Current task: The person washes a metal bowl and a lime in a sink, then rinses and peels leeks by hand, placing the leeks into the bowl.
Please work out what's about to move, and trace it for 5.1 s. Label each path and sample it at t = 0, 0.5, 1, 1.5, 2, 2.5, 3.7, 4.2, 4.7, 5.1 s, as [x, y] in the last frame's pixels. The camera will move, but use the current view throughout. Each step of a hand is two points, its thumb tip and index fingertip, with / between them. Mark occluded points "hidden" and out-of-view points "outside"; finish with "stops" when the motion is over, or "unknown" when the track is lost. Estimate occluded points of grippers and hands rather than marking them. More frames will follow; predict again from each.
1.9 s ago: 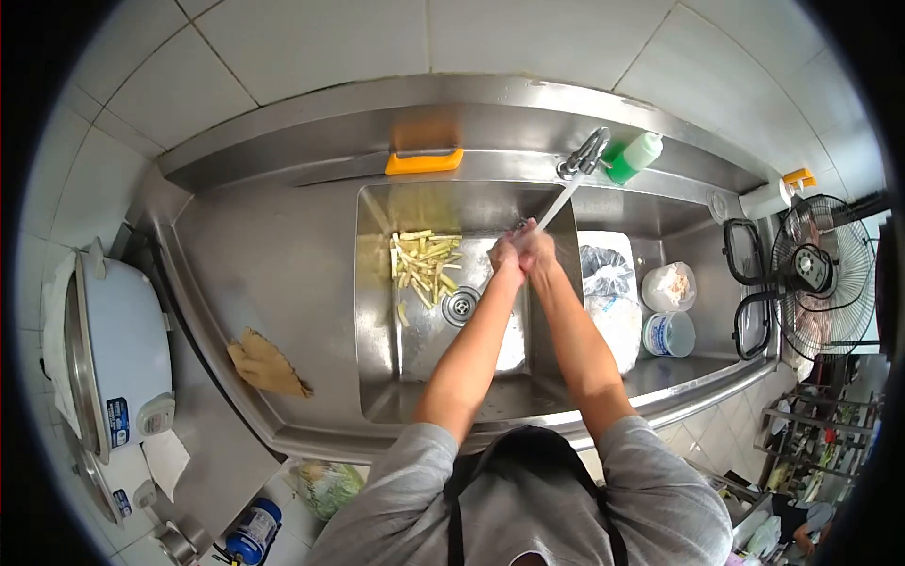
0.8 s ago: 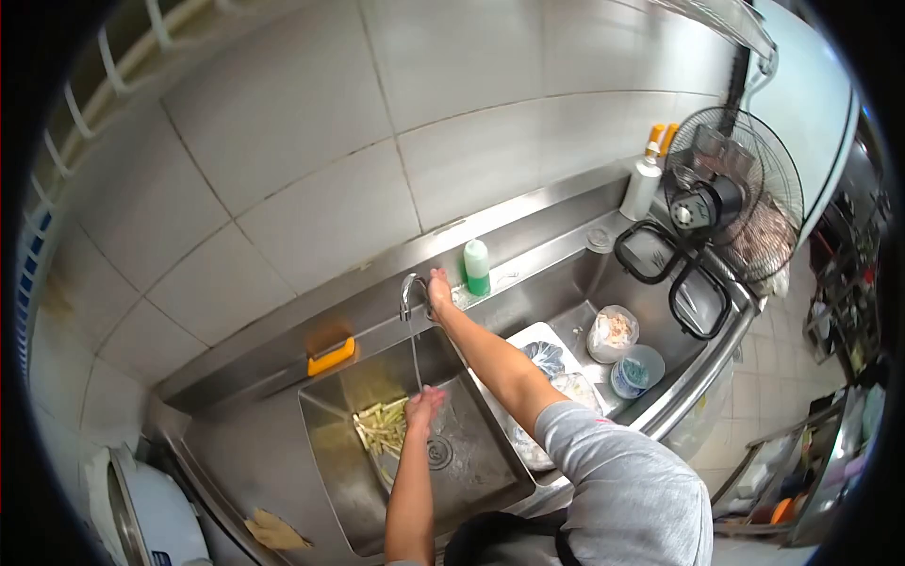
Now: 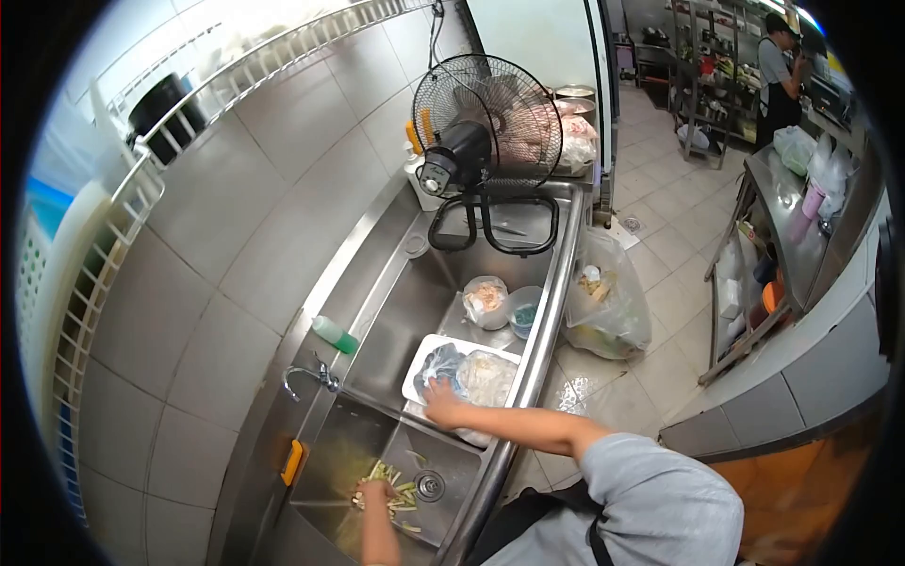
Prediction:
small steel bowl: hidden hidden hidden hidden [414, 46] [335, 507] [375, 482] [382, 479] [379, 502] [379, 502]
small green lime: hidden hidden hidden hidden hidden [341, 524] [351, 463] [370, 418] hidden hidden
left hand: [397, 475]/[393, 471] [441, 473]/[425, 469] [429, 452]/[419, 454] [449, 490]/[436, 494] [424, 408]/[418, 404] [330, 527]/[318, 521] [363, 497]/[355, 490] [369, 497]/[362, 489] [367, 517]/[364, 512] [368, 515]/[366, 512]
right hand: [430, 418]/[422, 398] [482, 332]/[475, 326] [398, 5]/outside outside [459, 58]/[446, 53] [368, 492]/[360, 498] [349, 454]/[345, 462] [363, 407]/[372, 419] [464, 316]/[477, 313] [468, 301]/[477, 289]

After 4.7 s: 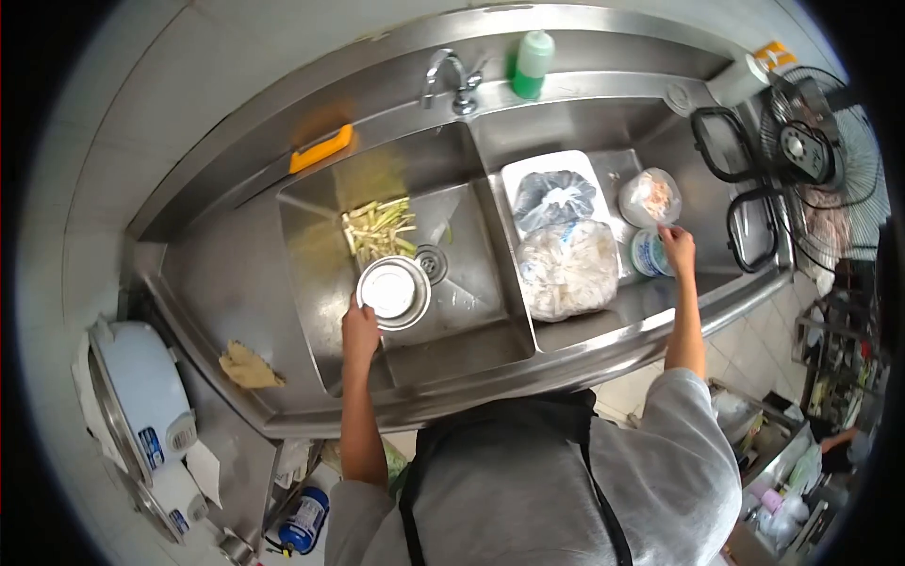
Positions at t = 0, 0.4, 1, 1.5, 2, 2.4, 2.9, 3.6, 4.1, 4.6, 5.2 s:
small steel bowl: [393, 293] [391, 288] [415, 246] [430, 207] [448, 191] [432, 202] [437, 205] [444, 209] [461, 213] [433, 257] [450, 238]
left hand: [365, 303]/[364, 289] [367, 298]/[365, 286] [395, 257]/[389, 242] [409, 218]/[401, 196] [422, 208]/[407, 179] [412, 220]/[405, 201] [415, 220]/[406, 200] [422, 219]/[416, 201] [446, 206]/[457, 182] [412, 264]/[421, 229] [443, 249]/[424, 225]
right hand: [660, 222]/[666, 230] [664, 203]/[677, 203] [493, 84]/[482, 67] [480, 70]/[471, 52] [422, 197]/[419, 190] [415, 208]/[415, 198] [426, 202]/[426, 195] [419, 221]/[422, 206] [656, 218]/[655, 223] [652, 250]/[653, 241] [659, 234]/[655, 233]

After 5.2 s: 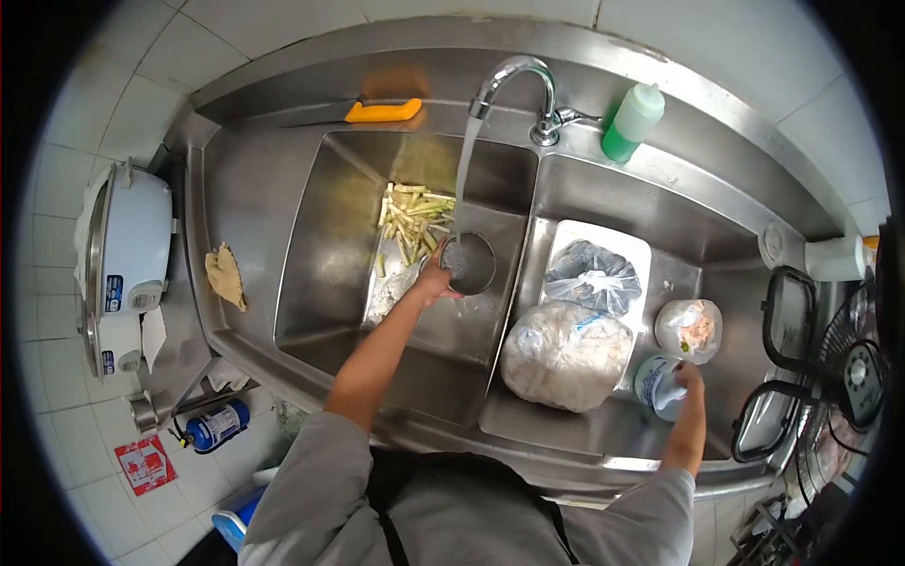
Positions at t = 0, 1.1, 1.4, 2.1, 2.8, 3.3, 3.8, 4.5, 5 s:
small steel bowl: [465, 265] [398, 281] [404, 276] [411, 260] [441, 239] [474, 233] [443, 232] [435, 205] [469, 232]
teal scouring sponge: hidden [412, 274] [411, 268] [420, 247] [478, 256] [663, 418] hidden hidden hidden
left hand: [452, 271]/[447, 237] [387, 288]/[390, 253] [389, 278]/[394, 245] [396, 264]/[400, 227] [417, 245]/[433, 214] [452, 234]/[465, 201] [413, 231]/[416, 184] [414, 209]/[414, 166] [447, 240]/[453, 213]
right hand: [677, 369]/[675, 366] [409, 282]/[413, 272] [396, 281]/[403, 266] [414, 252]/[419, 244] [479, 261]/[481, 249] [658, 326]/[670, 314] [454, 196]/[446, 192] [457, 171]/[447, 185] [465, 188]/[470, 205]

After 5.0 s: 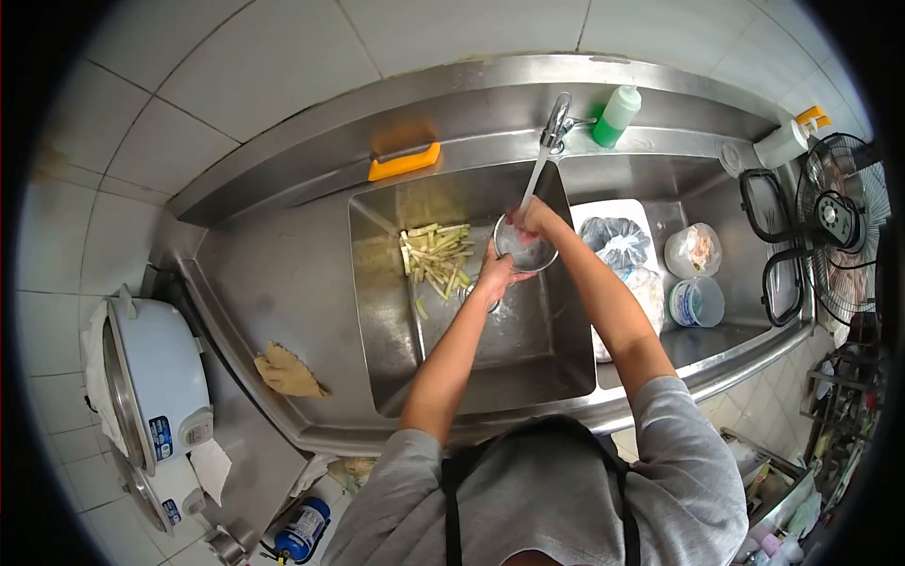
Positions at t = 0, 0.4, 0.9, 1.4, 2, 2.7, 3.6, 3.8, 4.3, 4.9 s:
small steel bowl: [525, 242] [496, 247] [501, 243] [512, 243] [491, 225] [521, 240] [318, 258] [294, 282] stops
handful of cut leek stalks: hidden hidden hidden hidden hidden hidden [461, 279] [461, 279] [467, 266] [512, 266]
left hand: [513, 254]/[504, 231] [481, 248]/[482, 246] [511, 257]/[495, 225] [503, 256]/[482, 227] [486, 247]/[512, 220] [500, 246]/[499, 237] [300, 267]/[303, 265] [276, 288]/[288, 287] [322, 300]/[309, 289] [488, 241]/[493, 244]
right hand: [506, 207]/[514, 221] [503, 270]/[510, 257] [528, 218]/[518, 227] [494, 206]/[488, 214] [532, 235]/[523, 237] [514, 188]/[505, 196] [482, 292]/[480, 289] [479, 294]/[477, 290] [468, 263]/[469, 258] [497, 241]/[495, 253]

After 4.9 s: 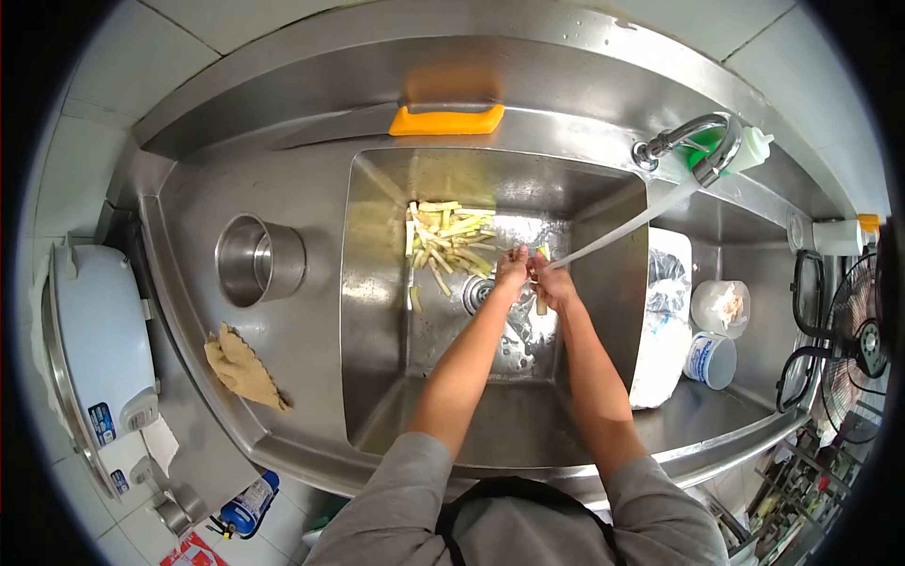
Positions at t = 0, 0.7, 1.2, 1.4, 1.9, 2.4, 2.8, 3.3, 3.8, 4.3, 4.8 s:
handful of cut leek stalks: [542, 280] [536, 280] [540, 267] [556, 254] [530, 277] [537, 278] [541, 273] [539, 273] [547, 273] [558, 273] [549, 274]
left hand: [520, 243]/[524, 248] [532, 242]/[535, 254] [533, 263]/[535, 278] [529, 288]/[523, 297] [524, 261]/[527, 249] [523, 251]/[523, 252] [521, 241]/[521, 236] [522, 250]/[520, 241] [530, 250]/[542, 250] [530, 263]/[546, 253] [526, 270]/[535, 255]
right hand: [535, 249]/[527, 263] [529, 253]/[524, 268] [538, 231]/[531, 241] [558, 226]/[548, 233] [531, 246]/[525, 258] [528, 256]/[527, 264] [532, 248]/[535, 249] [523, 252]/[526, 258] [537, 255]/[536, 257] [537, 260]/[536, 253] [536, 262]/[537, 262]

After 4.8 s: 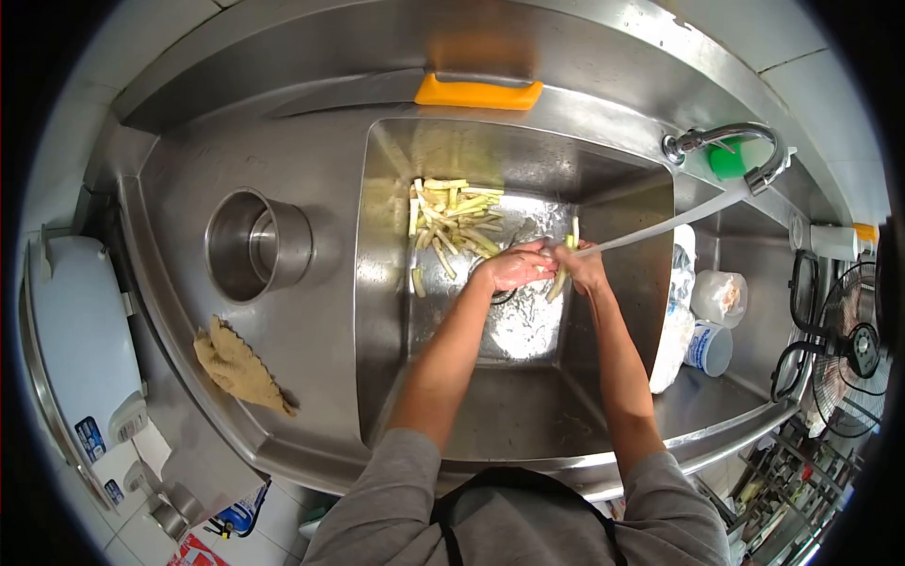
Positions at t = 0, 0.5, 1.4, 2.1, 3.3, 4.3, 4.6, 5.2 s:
handful of cut leek stalks: [566, 259] [577, 241] [550, 276] [450, 304] [542, 237] [563, 266] [569, 261] [562, 289]
pale green cut leek stalk: hidden [479, 242] [479, 242] [465, 238] [580, 251] [581, 263] stops
left hand: [549, 255]/[554, 239] [559, 223]/[562, 230] [544, 228]/[551, 238] [445, 271]/[450, 275] [567, 224]/[559, 229] [600, 224]/[591, 232] [605, 222]/[598, 226] [619, 246]/[602, 249]
right hand: [555, 247]/[556, 247] [573, 214]/[564, 227] [547, 230]/[533, 243] [465, 247]/[463, 222] [574, 259]/[571, 268] [607, 216]/[599, 219] [609, 221]/[603, 222] [602, 225]/[597, 235]

